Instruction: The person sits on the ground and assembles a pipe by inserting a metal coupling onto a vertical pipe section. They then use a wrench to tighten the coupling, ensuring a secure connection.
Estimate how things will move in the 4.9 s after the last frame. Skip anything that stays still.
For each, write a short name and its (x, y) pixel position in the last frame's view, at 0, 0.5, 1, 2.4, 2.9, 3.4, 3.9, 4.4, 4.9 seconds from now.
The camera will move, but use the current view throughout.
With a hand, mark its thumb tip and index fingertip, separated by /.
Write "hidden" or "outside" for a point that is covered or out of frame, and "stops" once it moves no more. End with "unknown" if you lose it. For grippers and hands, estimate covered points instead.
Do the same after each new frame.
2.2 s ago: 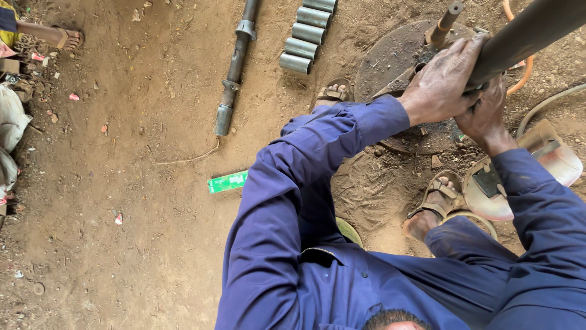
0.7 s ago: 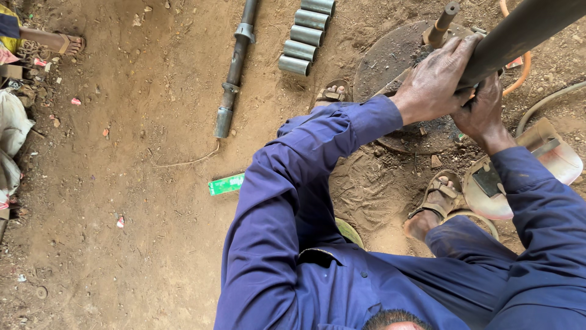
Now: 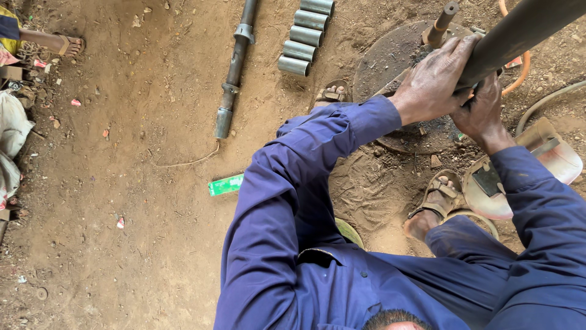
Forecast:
grey metal coupling collar: (464, 90) (461, 93) (462, 94) (458, 91) (458, 84) (457, 85) (452, 95) stops
left hand: (467, 93)/(473, 32) (458, 97)/(468, 36) (460, 97)/(469, 38) (452, 106)/(458, 45) (443, 102)/(460, 43) (441, 104)/(459, 46) (436, 104)/(449, 54) (436, 104)/(449, 55) (432, 107)/(444, 63)
right hand: (448, 85)/(467, 62) (447, 91)/(470, 61) (447, 93)/(468, 62) (439, 103)/(463, 67) (443, 96)/(475, 48) (441, 96)/(478, 48) (436, 100)/(462, 65) (439, 100)/(467, 64) (436, 103)/(461, 73)

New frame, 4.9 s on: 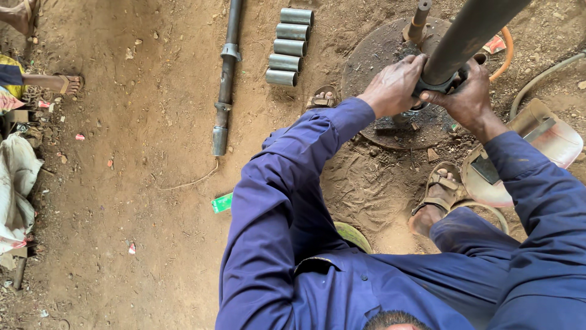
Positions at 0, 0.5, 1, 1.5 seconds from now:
left hand: (416, 101)/(422, 57) (418, 100)/(422, 65) stops

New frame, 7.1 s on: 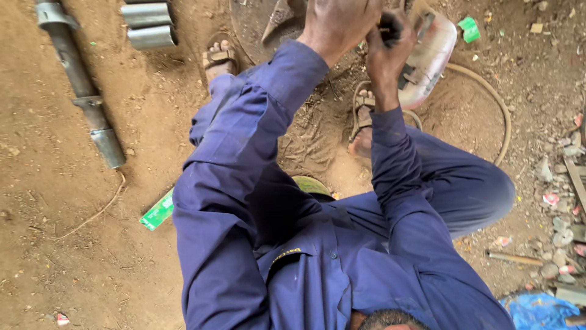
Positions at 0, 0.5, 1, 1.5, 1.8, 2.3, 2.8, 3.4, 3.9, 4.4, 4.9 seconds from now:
small dark metal tool: (389, 29) (376, 26) (379, 14) (383, 10) (387, 7) (385, 6) (382, 2) (377, 6) (369, 24) (370, 23) (364, 15)
left hand: outside/(365, 2) outside outside outside outside outside outside outside (345, 8)/outside (345, 6)/outside (347, 0)/outside
right hand: (366, 20)/(370, 21) (358, 20)/(363, 12) (361, 4)/outside (358, 2)/outside outside outside outside (353, 0)/outside (341, 13)/(352, 8) (340, 12)/(353, 6) (337, 13)/(361, 7)

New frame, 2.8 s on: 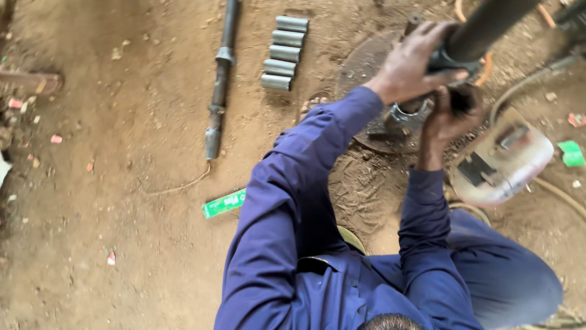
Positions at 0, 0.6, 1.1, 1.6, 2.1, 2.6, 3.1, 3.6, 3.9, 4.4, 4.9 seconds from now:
grey metal coupling collar: (453, 62) (452, 67) (433, 86) (433, 85) (438, 81) (445, 78) (447, 79) (453, 74) (452, 73) (450, 74) (451, 67)
small dark metal tool: (461, 98) (458, 102) (446, 113) (447, 112) (445, 106) (451, 104) (450, 104) (457, 98) stops
left hand: (465, 78)/(457, 22) (454, 85)/(448, 29) (429, 97)/(429, 59) (428, 95)/(434, 55) (431, 92)/(440, 48) (437, 92)/(448, 42) (442, 94)/(445, 45) (453, 87)/(457, 31) (457, 85)/(457, 24) (457, 87)/(457, 44) (465, 82)/(459, 37)
right hand: (441, 84)/(449, 90) (437, 93)/(452, 91) (423, 99)/(434, 98) (422, 98)/(435, 97) (421, 99)/(443, 100) (426, 98)/(441, 99) (424, 92)/(437, 92) (435, 92)/(445, 98) (435, 92)/(449, 93) (437, 94)/(444, 92) (437, 95)/(449, 90)

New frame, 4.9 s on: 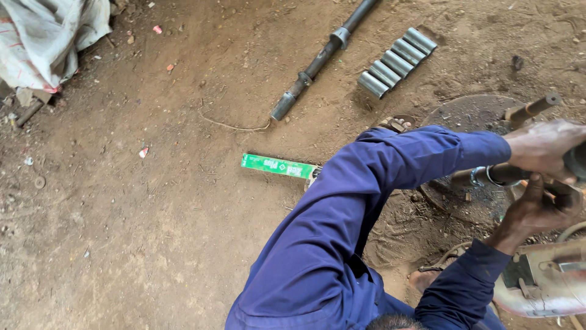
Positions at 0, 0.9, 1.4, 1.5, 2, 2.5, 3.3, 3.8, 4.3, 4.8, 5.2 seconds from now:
grey metal coupling collar: (577, 163) (574, 167) (572, 168) (571, 168) (569, 170) (570, 170) (571, 172) (572, 172) (572, 171) (575, 174) (576, 176)
left hand: (583, 185)/outside (574, 188)/outside (569, 187)/outside (569, 187)/outside (569, 190)/outside (569, 191)/outside stops
right hand: (533, 181)/(549, 184) (533, 178)/(556, 184) (532, 176)/(546, 183) (531, 179)/(548, 183) (532, 173)/(544, 181) (534, 170)/(540, 182) (537, 171)/(547, 180) (540, 172)/(540, 184) (540, 171)/(547, 179) (544, 172)/(549, 180) (546, 175)/(547, 184)

